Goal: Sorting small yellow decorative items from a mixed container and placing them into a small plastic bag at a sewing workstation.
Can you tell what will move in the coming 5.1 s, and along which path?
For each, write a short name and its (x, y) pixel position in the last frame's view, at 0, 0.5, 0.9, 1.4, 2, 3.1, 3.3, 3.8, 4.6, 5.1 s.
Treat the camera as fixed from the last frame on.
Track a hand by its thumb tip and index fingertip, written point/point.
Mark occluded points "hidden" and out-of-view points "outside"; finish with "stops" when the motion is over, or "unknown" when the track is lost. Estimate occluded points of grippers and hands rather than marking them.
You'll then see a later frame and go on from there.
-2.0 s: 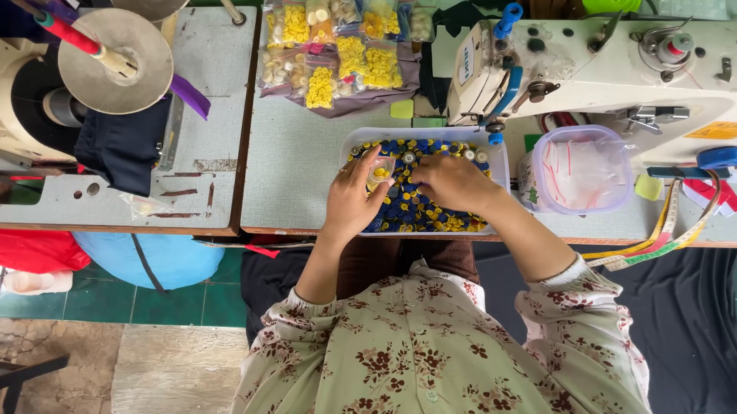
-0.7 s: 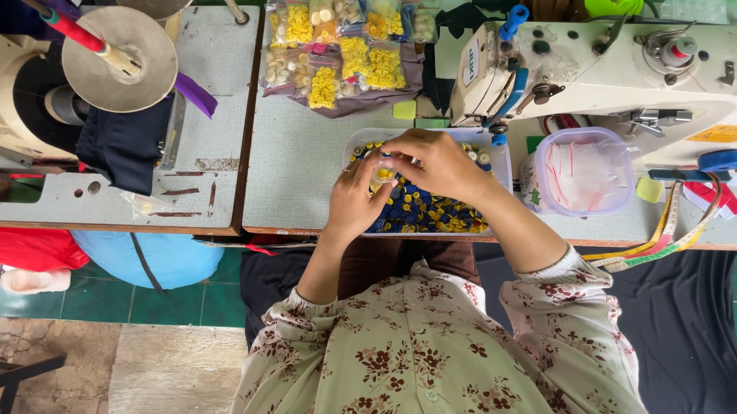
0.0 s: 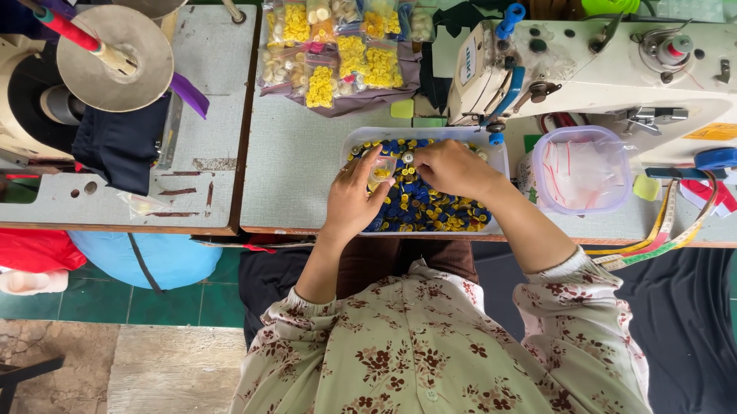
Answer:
right hand: (423, 167)/(420, 172) (415, 168)/(408, 171) (392, 159)/(381, 159) (451, 180)/(431, 161) (431, 169)/(427, 169) (410, 166)/(410, 166) (410, 172)/(413, 170) (401, 150)/(406, 154) (406, 179)/(403, 180) (398, 151)/(389, 144)

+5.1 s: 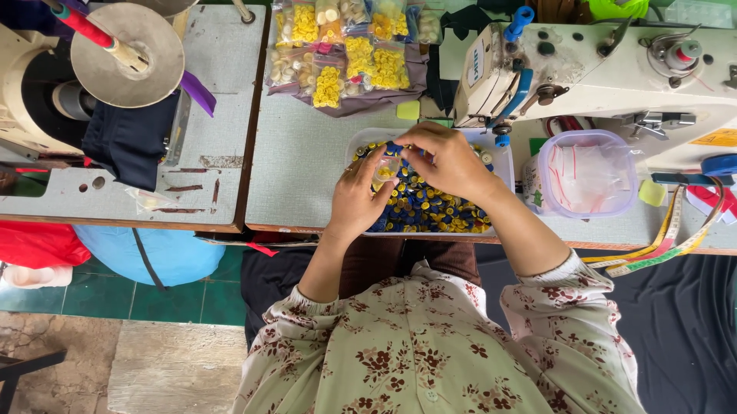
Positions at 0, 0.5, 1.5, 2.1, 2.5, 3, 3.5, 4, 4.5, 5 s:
small clear zip bag: (387, 170) (386, 170) (386, 169) (385, 174) (375, 161) (379, 166) (383, 167) (379, 164) stops
left hand: (392, 180)/(385, 146) (391, 180)/(385, 146) (390, 180)/(385, 145) (393, 181)/(384, 147) (381, 171)/(369, 136) (379, 174)/(375, 142) (383, 176)/(381, 145) (384, 175)/(376, 142) stops
right hand: (404, 151)/(396, 144) (415, 184)/(406, 184) (430, 185)/(421, 185) (395, 164)/(385, 164) (388, 190)/(379, 183) (404, 185)/(397, 186) (409, 167)/(404, 168) (403, 168)/(396, 173) (398, 183)/(397, 187) (387, 199)/(383, 205)

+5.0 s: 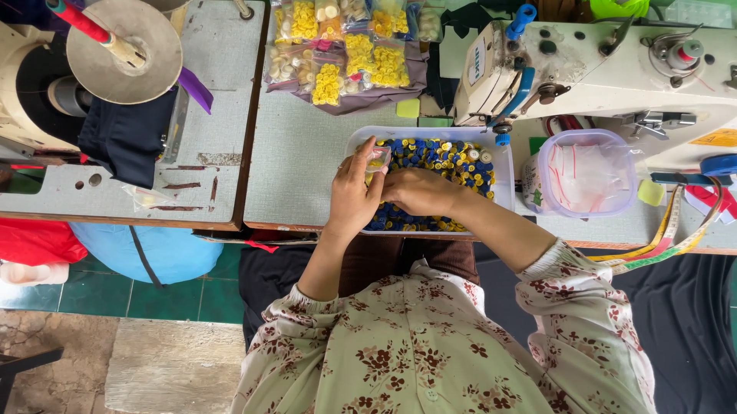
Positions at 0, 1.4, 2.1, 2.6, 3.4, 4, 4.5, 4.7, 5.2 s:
right hand: (386, 197)/(383, 204) (398, 160)/(381, 160) (418, 201)/(399, 197) (432, 175)/(426, 175) (421, 179)/(419, 178) (396, 151)/(388, 149) (408, 171)/(397, 167) (407, 168)/(402, 171) (399, 157)/(394, 155)

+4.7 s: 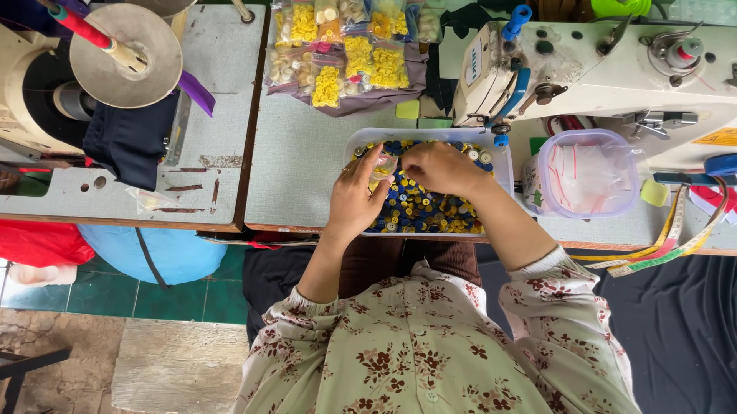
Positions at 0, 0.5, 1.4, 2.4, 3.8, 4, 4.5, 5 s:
small yellow button: hidden hidden hidden hidden (434, 175) (402, 165) hidden hidden
right hand: (408, 168)/(402, 172) (398, 158)/(393, 155) (427, 160)/(423, 160) (401, 156)/(391, 157) (434, 173)/(432, 176) (409, 158)/(401, 163) (428, 166)/(421, 171) (429, 179)/(426, 176)

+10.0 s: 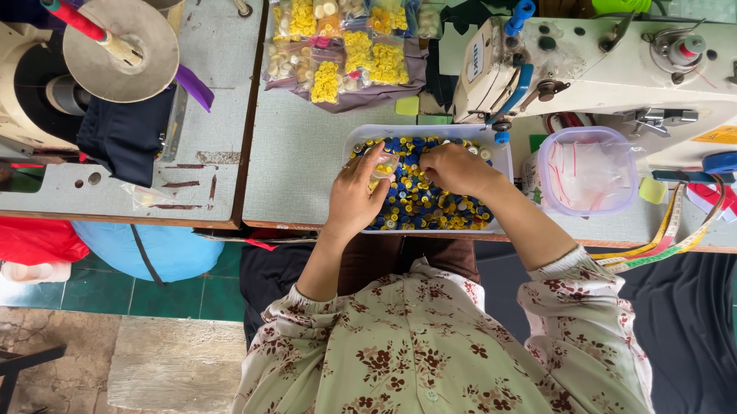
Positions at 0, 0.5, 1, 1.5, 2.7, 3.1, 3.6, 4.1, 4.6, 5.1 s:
small clear zip bag: (385, 167) (385, 167) (382, 170) (386, 167) (385, 167) (384, 169) (393, 171) (392, 179) (389, 168) (399, 177)
left hand: (384, 177)/(382, 145) (384, 178)/(383, 145) (386, 178)/(381, 152) (384, 179)/(382, 146) (384, 178)/(382, 146) (387, 177)/(383, 146) (384, 178)/(390, 149) (399, 184)/(390, 153) (400, 183)/(386, 137) (394, 170)/(395, 167)
right hand: (427, 171)/(422, 172) (436, 171)/(430, 170) (389, 158)/(374, 159) (427, 182)/(418, 179) (421, 191)/(417, 191) (395, 161)/(388, 161) (409, 168)/(404, 172) (394, 183)/(387, 177) (401, 165)/(399, 166) (412, 169)/(412, 164)

